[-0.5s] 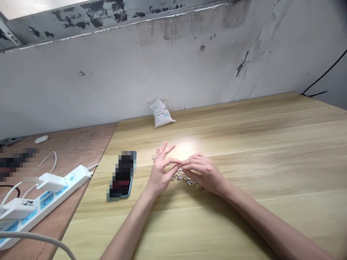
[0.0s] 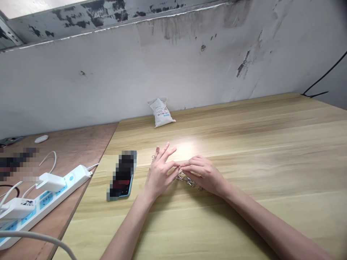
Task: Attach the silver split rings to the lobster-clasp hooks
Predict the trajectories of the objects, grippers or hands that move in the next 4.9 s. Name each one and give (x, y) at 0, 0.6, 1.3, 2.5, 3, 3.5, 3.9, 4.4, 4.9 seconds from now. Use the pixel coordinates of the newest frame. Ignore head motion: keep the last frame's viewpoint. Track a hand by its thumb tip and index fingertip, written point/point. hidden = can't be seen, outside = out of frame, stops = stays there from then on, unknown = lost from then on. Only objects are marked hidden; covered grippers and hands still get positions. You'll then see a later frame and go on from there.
right hand: (184, 171)/(181, 173) (188, 163)/(188, 165) (189, 162)/(187, 164) (189, 165)/(187, 169) (188, 167)/(187, 171) (184, 169)/(186, 170) (183, 169)/(183, 169) (185, 169)/(182, 170) (185, 172)/(186, 173)

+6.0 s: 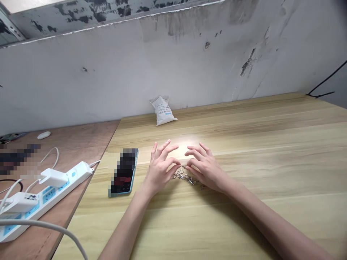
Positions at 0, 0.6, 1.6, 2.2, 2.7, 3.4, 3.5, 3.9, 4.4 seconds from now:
silver lobster-clasp hook: (184, 166) (184, 169) (185, 169) (189, 179) (187, 176) (189, 173) (191, 172) (193, 159) (192, 159)
silver split ring: (181, 165) hidden (181, 167) hidden hidden hidden hidden hidden (187, 167)
left hand: (179, 164)/(179, 166) (180, 165)/(179, 169) (177, 165)/(178, 167) (178, 168)/(179, 167) (181, 171)/(181, 173) (186, 171)/(186, 172) (188, 172)/(187, 173) (192, 172)/(191, 172) (187, 166)/(186, 170)
right hand: (188, 166)/(189, 168) (186, 168)/(191, 171) (189, 168)/(192, 170) (193, 181)/(195, 181) (192, 175)/(192, 178) (192, 172)/(193, 175) (192, 169)/(193, 172) (197, 159)/(197, 162) (196, 160)/(195, 163)

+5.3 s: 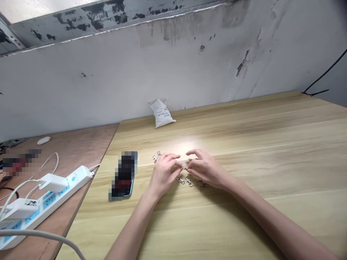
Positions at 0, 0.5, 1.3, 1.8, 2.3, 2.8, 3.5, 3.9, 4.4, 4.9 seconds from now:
silver lobster-clasp hook: (185, 169) (187, 167) (185, 167) (183, 167) (183, 167) (172, 162) (172, 162) hidden hidden hidden
silver split ring: (182, 168) (184, 170) (183, 169) (182, 168) (180, 167) (167, 161) hidden hidden hidden hidden
silver lobster-clasp hook: (189, 182) (189, 182) (189, 182) (189, 182) (189, 182) (189, 182) (192, 179) (194, 177) (195, 175) (191, 170)
silver split ring: hidden hidden hidden hidden hidden (177, 173) hidden hidden hidden (179, 163)
left hand: (182, 168)/(182, 169) (183, 170)/(183, 172) (185, 164)/(185, 165) (183, 168)/(184, 167) (176, 165)/(177, 168) (166, 161)/(170, 158) (178, 172)/(179, 172) (178, 167)/(178, 168) (175, 164)/(178, 168) (178, 164)/(180, 165)
right hand: (189, 169)/(190, 171) (191, 167)/(192, 169) (188, 164)/(184, 165) (189, 165)/(181, 165) (187, 168)/(185, 170) (190, 181)/(182, 182) (188, 181)/(194, 182) (196, 177)/(195, 181) (203, 175)/(193, 174) (195, 171)/(192, 175)

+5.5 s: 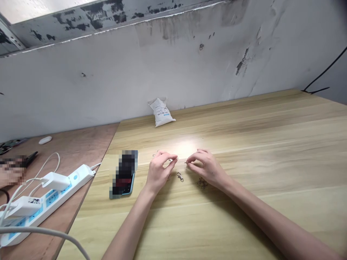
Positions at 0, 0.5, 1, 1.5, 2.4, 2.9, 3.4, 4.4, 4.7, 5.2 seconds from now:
silver lobster-clasp hook: (186, 163) (183, 168) (182, 165) (184, 161) (181, 163) (180, 165) (179, 166) (165, 160) stops
silver split ring: (177, 158) (178, 162) (178, 161) (180, 164) (181, 164) (181, 167) (178, 166) hidden hidden hidden
left hand: (176, 160)/(179, 158) (176, 163)/(181, 163) (176, 161)/(178, 161) (180, 164)/(179, 166) (180, 163)/(180, 165) (181, 167)/(180, 169) (177, 162)/(176, 167) (172, 174)/(171, 176) (171, 174)/(171, 176) (175, 173)/(176, 174)
right hand: (189, 163)/(188, 165) (187, 167)/(188, 170) (187, 165)/(185, 168) (189, 161)/(187, 162) (185, 163)/(179, 162) (183, 167)/(179, 166) (184, 167)/(180, 169) (184, 174)/(183, 177) (187, 175)/(188, 178) (190, 180)/(191, 184)

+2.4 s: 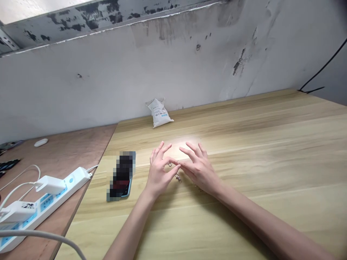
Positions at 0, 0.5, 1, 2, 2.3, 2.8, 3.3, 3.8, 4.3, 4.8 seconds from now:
silver lobster-clasp hook: (178, 164) (178, 166) (177, 168) (162, 161) stops
left hand: (178, 165)/(178, 166) (179, 169)/(178, 170) (175, 163)/(174, 169) (170, 175)/(169, 178) (169, 175)/(169, 178) (173, 174)/(174, 176) (173, 171)/(176, 172) (174, 171)/(178, 171) (177, 173)/(179, 175) (183, 175)/(180, 174)
right hand: (183, 164)/(177, 164) (181, 168)/(177, 167) (182, 168)/(178, 170) (182, 175)/(181, 178) (186, 176)/(186, 179) (188, 181)/(189, 185) (187, 177)/(185, 178) (183, 171)/(183, 173) (182, 170)/(181, 173) (183, 171)/(184, 176)

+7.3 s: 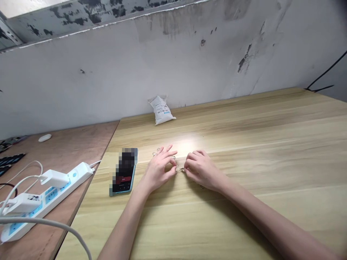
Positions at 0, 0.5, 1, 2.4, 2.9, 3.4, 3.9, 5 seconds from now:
silver lobster-clasp hook: (182, 170) (182, 166) (182, 165) (179, 166) (161, 155) hidden hidden hidden
silver lobster-clasp hook: hidden hidden hidden hidden (202, 180) (196, 179) (194, 181) (183, 165)
silver split ring: (172, 170) (172, 170) (172, 170) (172, 170) (172, 170) (172, 170) (176, 169) (178, 165)
silver split ring: (175, 173) (175, 173) (175, 173) (175, 173) (175, 173) (175, 173) (179, 173) (184, 176)
left hand: (174, 167)/(176, 169) (174, 166)/(175, 168) (175, 166)/(176, 169) (177, 165)/(178, 168) (158, 155)/(158, 156) (170, 170)/(172, 169) (176, 170)/(176, 170) (175, 165)/(176, 167)
right hand: (186, 168)/(187, 171) (186, 166)/(187, 168) (186, 166)/(187, 167) (183, 165)/(182, 167) (190, 163)/(189, 166) (205, 178)/(203, 179) (204, 182)/(203, 184) (188, 165)/(189, 168)

